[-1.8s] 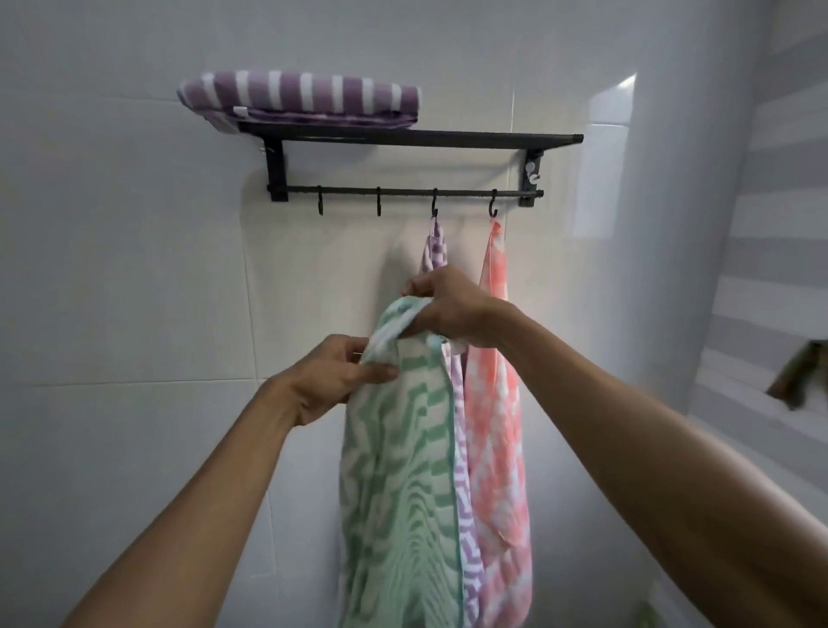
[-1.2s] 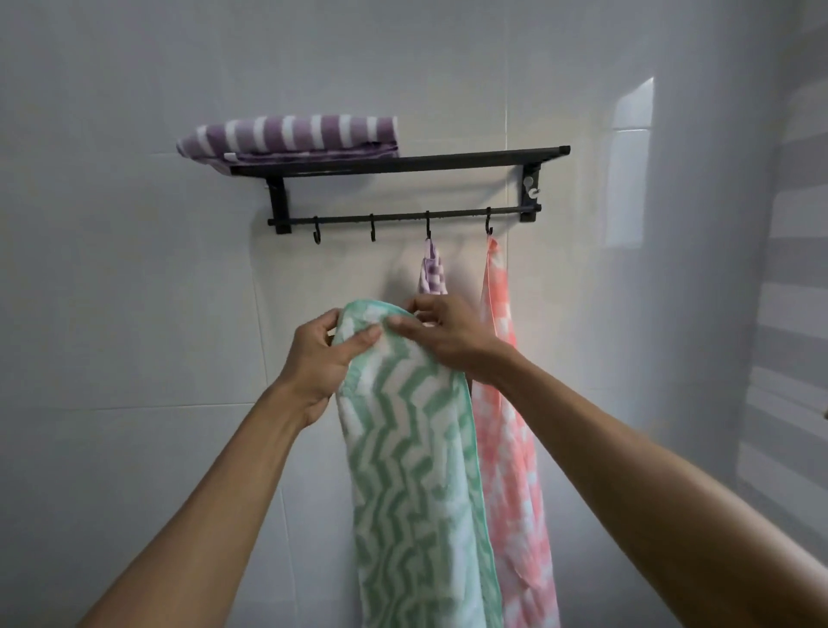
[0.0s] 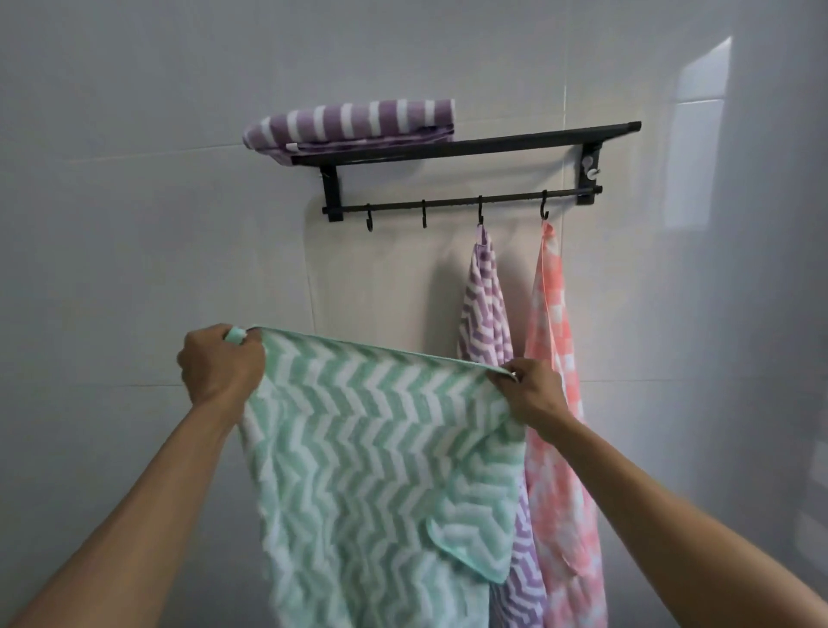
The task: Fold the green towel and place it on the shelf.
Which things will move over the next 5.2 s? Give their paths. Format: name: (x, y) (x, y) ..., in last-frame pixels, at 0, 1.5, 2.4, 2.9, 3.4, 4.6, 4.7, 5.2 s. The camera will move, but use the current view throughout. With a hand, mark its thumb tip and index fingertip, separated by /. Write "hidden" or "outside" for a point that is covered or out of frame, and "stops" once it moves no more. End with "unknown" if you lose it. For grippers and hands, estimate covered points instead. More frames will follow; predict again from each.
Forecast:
green and white zigzag towel: (382, 479) (406, 513) (462, 492) (407, 494) (456, 496) (395, 504) (396, 489) (433, 528)
left hand: (250, 329)/(247, 353) (349, 374)/(322, 399) (419, 350)/(433, 355) (313, 339)/(314, 337) (307, 353)/(292, 354) (283, 329)/(268, 350) (276, 308)/(260, 327) (312, 417)/(320, 411)
right hand: (491, 374)/(491, 378) (485, 382)/(477, 371) (408, 338)/(428, 355) (526, 494)/(551, 476) (577, 407)/(569, 393) (516, 332)/(522, 349) (517, 304)/(522, 318) (533, 372)/(544, 392)

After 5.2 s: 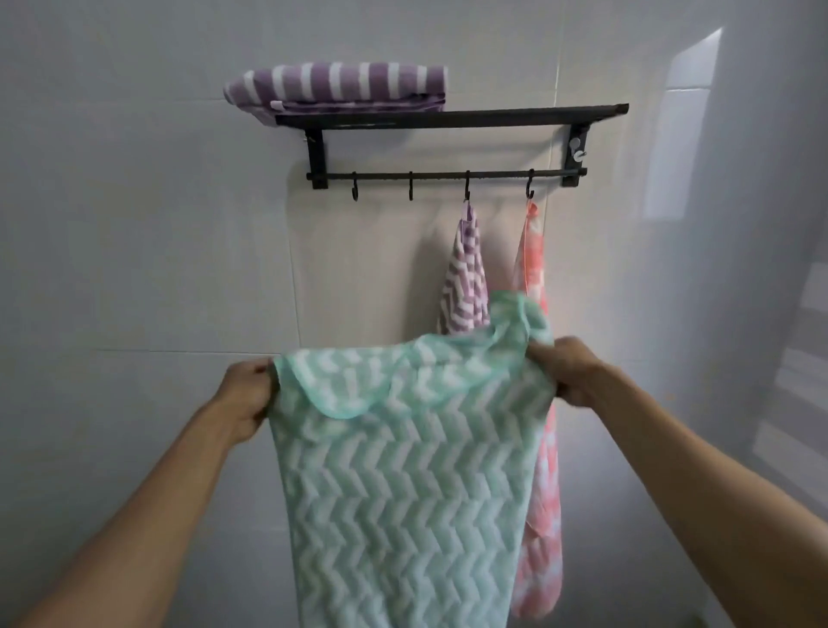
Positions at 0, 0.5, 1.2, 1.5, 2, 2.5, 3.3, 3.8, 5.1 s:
green and white zigzag towel: (408, 486) (395, 492) (386, 496) (400, 489) (400, 482) (410, 495) (407, 504) (400, 491) (400, 528)
left hand: (292, 380)/(301, 374) (288, 318)/(296, 333) (285, 323)/(295, 341) (310, 394)/(307, 406) (317, 403)/(322, 395) (307, 343)/(316, 342) (302, 330)/(286, 342) (287, 359)/(260, 355) (300, 407)/(290, 392)
right hand: (510, 343)/(519, 362) (498, 344)/(495, 369) (492, 397)/(489, 411) (516, 328)/(503, 338) (507, 332)/(492, 340) (505, 374)/(493, 380) (514, 349)/(518, 354) (501, 360)/(508, 368) (517, 403)/(522, 395)

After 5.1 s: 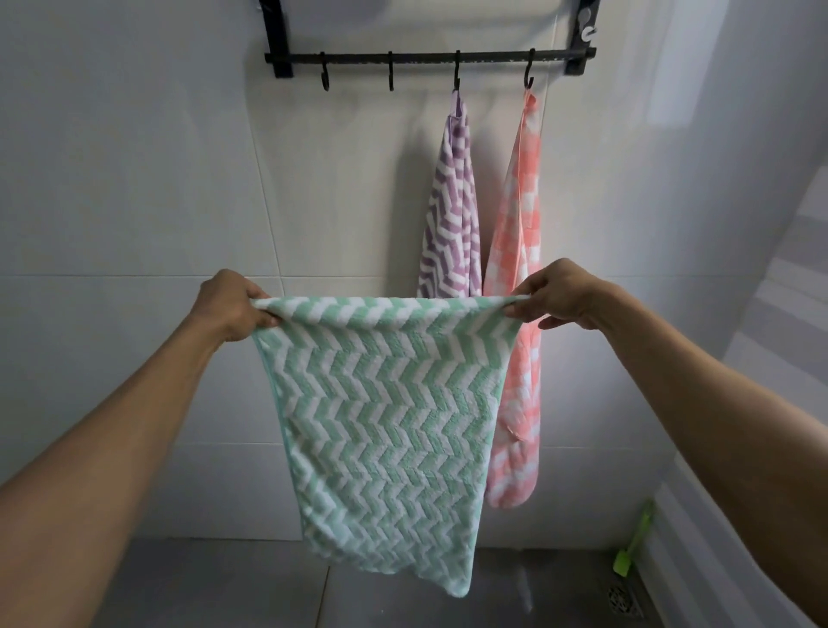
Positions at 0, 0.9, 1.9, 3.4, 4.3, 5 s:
green and white zigzag towel: (388, 434) (393, 396) (405, 398) (387, 422) (377, 254) (376, 287)
left hand: (280, 323)/(268, 308) (279, 254)/(293, 272) (285, 314)/(254, 301) (294, 319)/(292, 339) (218, 191)/(228, 179) (215, 253)/(220, 259)
right hand: (506, 312)/(511, 305) (511, 254)/(489, 278) (502, 296)/(509, 300) (479, 328)/(464, 345) (524, 226)/(528, 216) (517, 252)/(509, 244)

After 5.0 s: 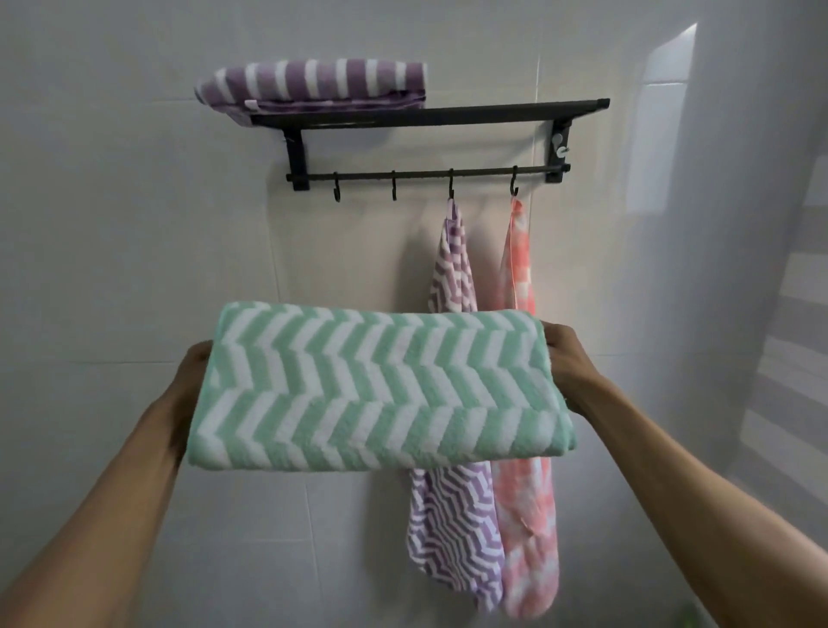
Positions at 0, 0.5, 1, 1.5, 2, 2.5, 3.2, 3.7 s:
green and white zigzag towel: (382, 386) (381, 419) (412, 429) (404, 408) (379, 397) (355, 393) (498, 351) (619, 218)
left hand: (232, 356)/(237, 363) (251, 385)/(257, 400) (278, 381)/(317, 414) (301, 367)/(308, 374) (273, 359)/(279, 354) (235, 342)/(259, 351) (356, 305)/(363, 312) (441, 138)/(429, 195)
right hand: (513, 349)/(506, 343) (506, 388)/(497, 395) (521, 377)/(513, 368) (547, 369)/(500, 395) (476, 381)/(479, 376) (438, 381)/(442, 392) (638, 337)/(625, 345) (805, 193)/(783, 227)

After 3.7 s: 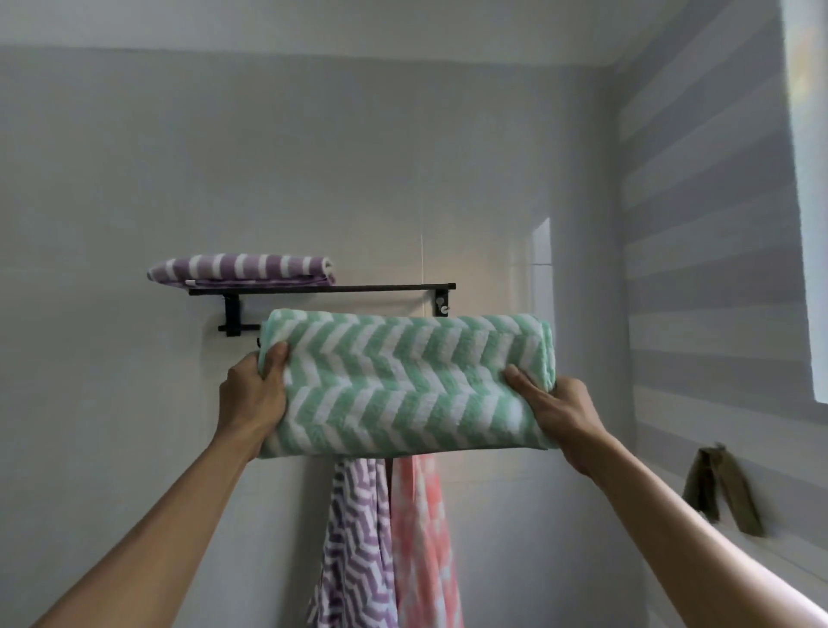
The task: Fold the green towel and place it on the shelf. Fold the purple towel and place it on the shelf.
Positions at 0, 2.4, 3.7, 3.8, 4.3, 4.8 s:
green and white zigzag towel: (408, 383) (405, 264) (411, 270) stops
left hand: (280, 337)/(282, 367) (342, 266)/(330, 262) (366, 223)/(353, 247) (358, 227)/(344, 253) (305, 281)/(292, 305) (314, 395)/(311, 401)
right hand: (503, 372)/(509, 390) (482, 266)/(470, 276) (437, 257)/(439, 263) (432, 267)/(434, 269) (375, 316)/(371, 317) (378, 388)/(374, 394)

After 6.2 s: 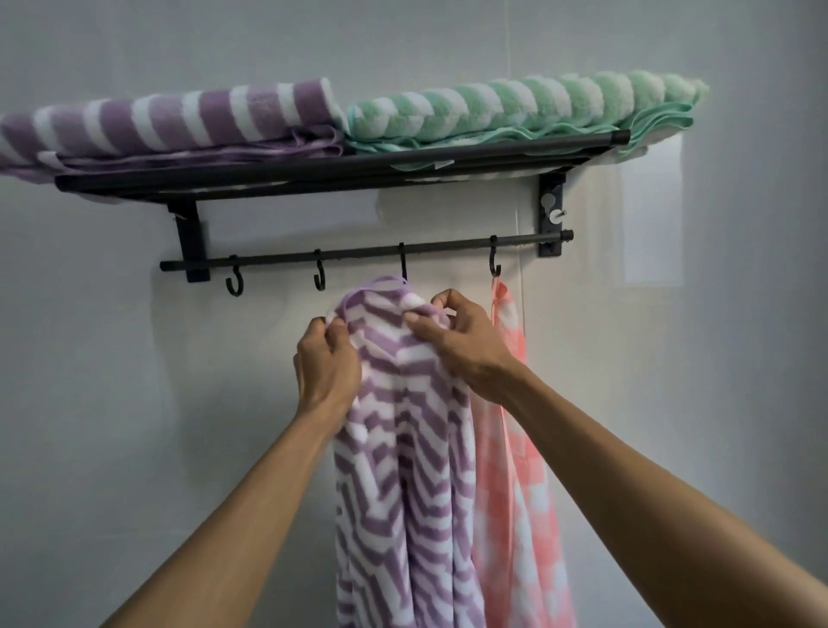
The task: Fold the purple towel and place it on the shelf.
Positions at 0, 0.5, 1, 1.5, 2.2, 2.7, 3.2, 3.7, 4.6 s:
purple and white zigzag towel: (405, 466) outside outside hidden hidden hidden hidden hidden outside
left hand: (332, 317)/(343, 343) (36, 375)/(78, 386) outside outside outside outside outside (416, 611)/(438, 572) outside
right hand: (407, 317)/(424, 318) (388, 571)/(426, 567) outside outside outside outside (522, 608)/outside outside (761, 416)/(800, 499)

